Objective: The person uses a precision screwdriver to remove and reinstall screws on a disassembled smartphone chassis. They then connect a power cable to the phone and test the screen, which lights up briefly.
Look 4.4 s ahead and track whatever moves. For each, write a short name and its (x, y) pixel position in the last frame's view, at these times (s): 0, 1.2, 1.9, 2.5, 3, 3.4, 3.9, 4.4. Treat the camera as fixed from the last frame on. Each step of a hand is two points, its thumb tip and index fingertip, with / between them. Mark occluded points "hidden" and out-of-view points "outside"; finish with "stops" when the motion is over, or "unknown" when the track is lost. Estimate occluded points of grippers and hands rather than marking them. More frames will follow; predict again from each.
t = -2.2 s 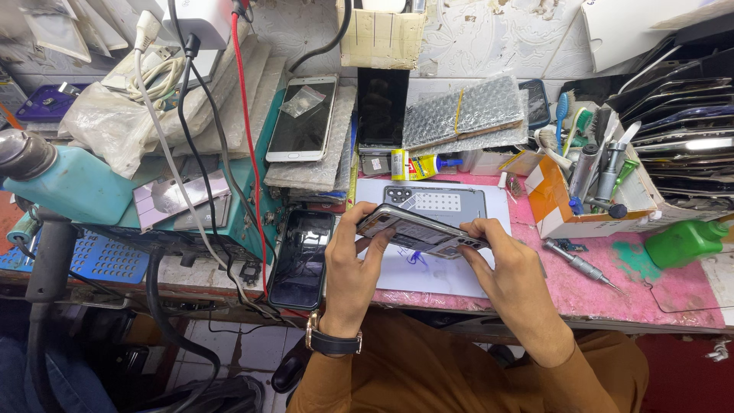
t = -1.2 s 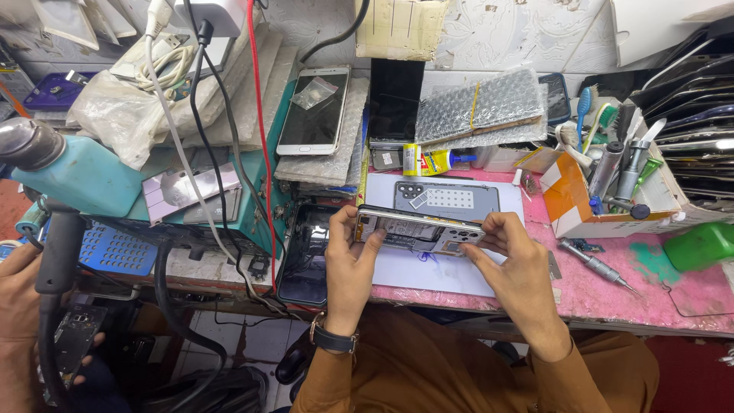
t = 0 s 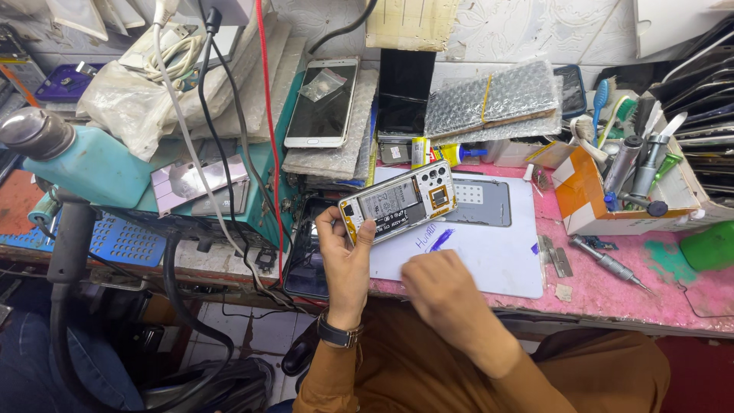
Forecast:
opened smartphone with black screen and exposed battery: (397, 202) (421, 222) (428, 233) (448, 248) (459, 259) (461, 260) (458, 269) (458, 269)
silver phone midframe with orange tape: (398, 203) (421, 223) (426, 234) (446, 247) (456, 257) (458, 258) (455, 245) (455, 199)
left hand: (371, 222)/(352, 211) (384, 234)/(367, 218) (386, 238)/(368, 221) (408, 247)/(383, 203) (425, 260)/(401, 217) (434, 291)/(411, 220) (433, 276)/(397, 215) (436, 220)/(410, 200)
right hand: (410, 282)/(410, 273) (506, 212)/(503, 204) (480, 238)/(494, 208) (504, 253)/(515, 224) (509, 260)/(522, 231) (512, 260)/(522, 237) (543, 254)/(543, 231) (550, 254)/(550, 236)

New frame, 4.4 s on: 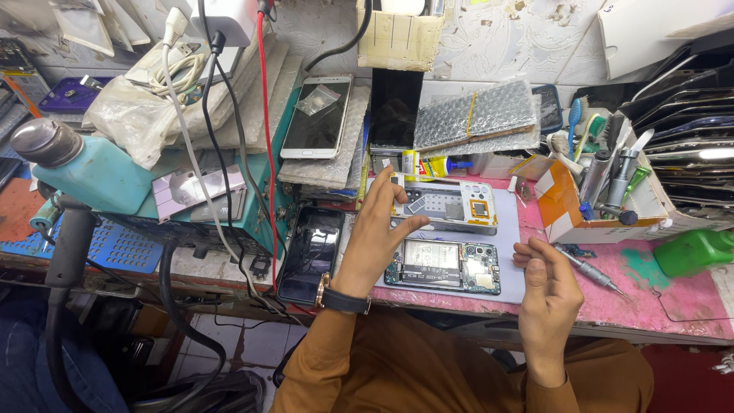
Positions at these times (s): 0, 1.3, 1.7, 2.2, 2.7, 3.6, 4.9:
left hand: (425, 225)/(400, 206) (377, 267)/(391, 234) (379, 253)/(388, 232) (390, 256)/(395, 236) (397, 259)/(395, 240) (397, 256)/(396, 240) (399, 267)/(394, 245)
right hand: (531, 257)/(532, 240) (509, 255)/(507, 250) (506, 258)/(507, 251) (506, 257)/(507, 251) (504, 256)/(507, 251) (501, 257)/(504, 251) (482, 300)/(473, 268)

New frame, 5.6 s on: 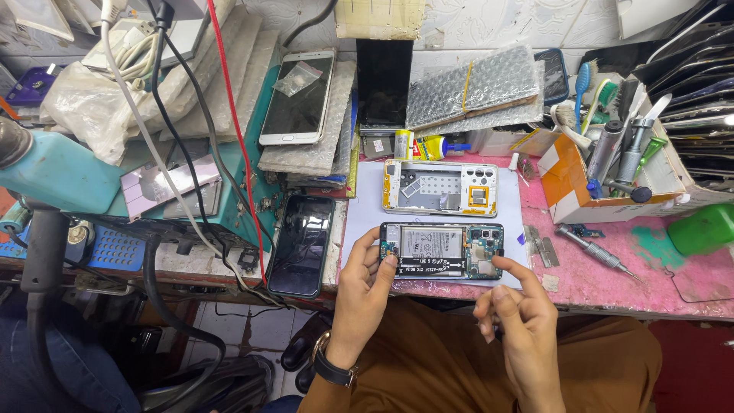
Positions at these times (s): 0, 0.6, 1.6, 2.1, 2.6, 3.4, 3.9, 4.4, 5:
opened smartphone with black screen and exposed battery: (442, 251) (439, 251) (439, 255) (434, 271) (463, 300) (472, 296) (476, 288) (476, 292) (487, 290)
left hand: (392, 258)/(384, 229) (392, 258)/(384, 229) (393, 263)/(389, 234) (381, 292)/(364, 261) (413, 333)/(390, 302) (427, 336)/(403, 302) (424, 342)/(414, 303) (427, 347)/(399, 309) (432, 360)/(441, 346)
right hand: (498, 288)/(491, 262) (471, 291)/(482, 259) (443, 287)/(471, 250) (482, 306)/(501, 269) (488, 291)/(494, 267) (493, 285)/(498, 264) (453, 331)/(466, 290) (437, 338)/(465, 293) (455, 338)/(490, 288)

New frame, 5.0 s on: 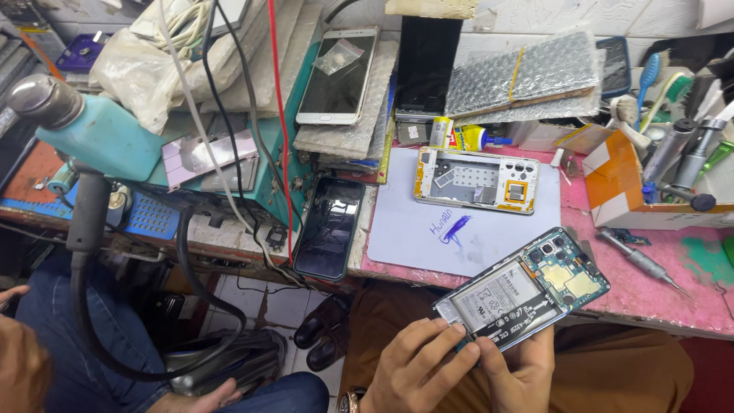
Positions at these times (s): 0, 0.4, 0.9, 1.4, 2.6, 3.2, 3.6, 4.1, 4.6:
opened smartphone with black screen and exposed battery: (522, 291) (530, 294) (536, 297) (585, 247) (616, 285) (618, 275) (611, 306) (565, 260) (515, 242)
red multi-head charging cable: (289, 200) (289, 200) (289, 200) (289, 200) (246, 258) (261, 254) (272, 253) (261, 251) (246, 284)
left hand: (458, 357)/(469, 344) (457, 342)/(442, 318) (454, 346)/(451, 325) (349, 301)/(338, 290) (275, 392)/(284, 378) (242, 366)/(263, 368) (246, 372)/(267, 383) (411, 361)/(412, 351) (468, 311)/(471, 298)
right hand: (483, 337)/(524, 290) (486, 353)/(555, 302) (470, 338)/(464, 313) (502, 287)/(500, 275) (524, 310)/(527, 297) (528, 305)/(527, 297) (511, 313)/(532, 292) (538, 302)/(521, 289) (509, 288)/(488, 272)

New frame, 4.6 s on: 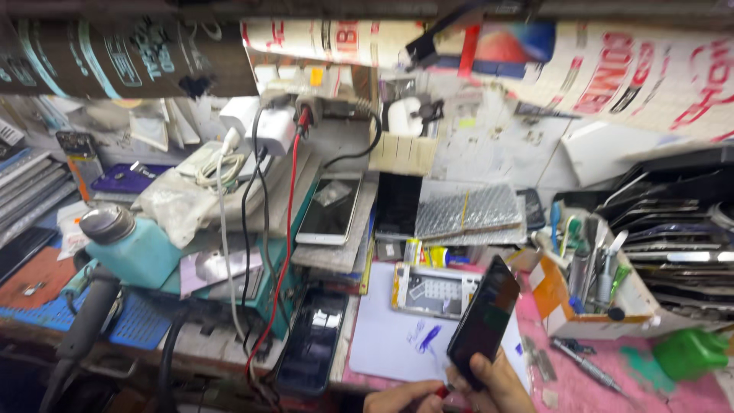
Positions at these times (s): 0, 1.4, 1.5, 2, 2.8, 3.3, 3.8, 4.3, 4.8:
opened smartphone with black screen and exposed battery: (483, 321) (452, 311) (448, 311) (453, 315) (457, 310) stops
left hand: (446, 387)/(448, 374) (441, 379)/(443, 383) (439, 382)/(441, 381) (442, 388)/(446, 388) (435, 366)/(433, 348) (430, 325)/(435, 332) stops
right hand: (481, 364)/(463, 351) (439, 363)/(436, 338) (437, 365)/(436, 339) (441, 368)/(439, 346) (444, 361)/(440, 349) (449, 362)/(444, 346) stops

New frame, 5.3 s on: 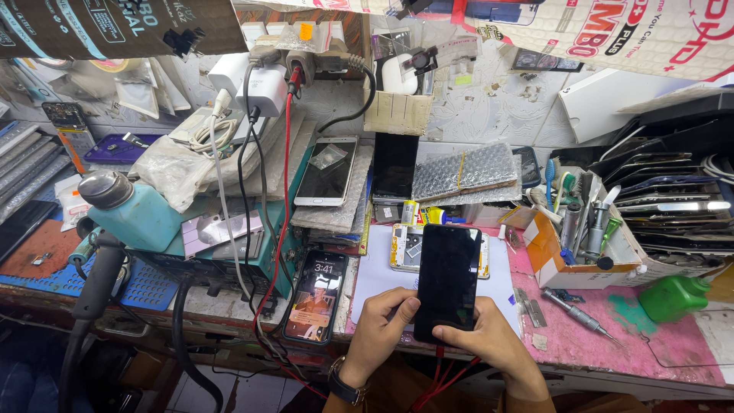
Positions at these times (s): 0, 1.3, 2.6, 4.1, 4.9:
opened smartphone with black screen and exposed battery: (447, 285) (443, 280) (441, 272) (442, 284) (446, 324)
left hand: (419, 299)/(424, 304) (414, 297)/(420, 296) (430, 311)/(424, 289) (437, 322)/(429, 300) (428, 343)/(421, 325)
right hand: (437, 331)/(438, 319) (441, 322)/(433, 305) (447, 310)/(443, 287) (446, 313)/(440, 289) (449, 346)/(450, 333)

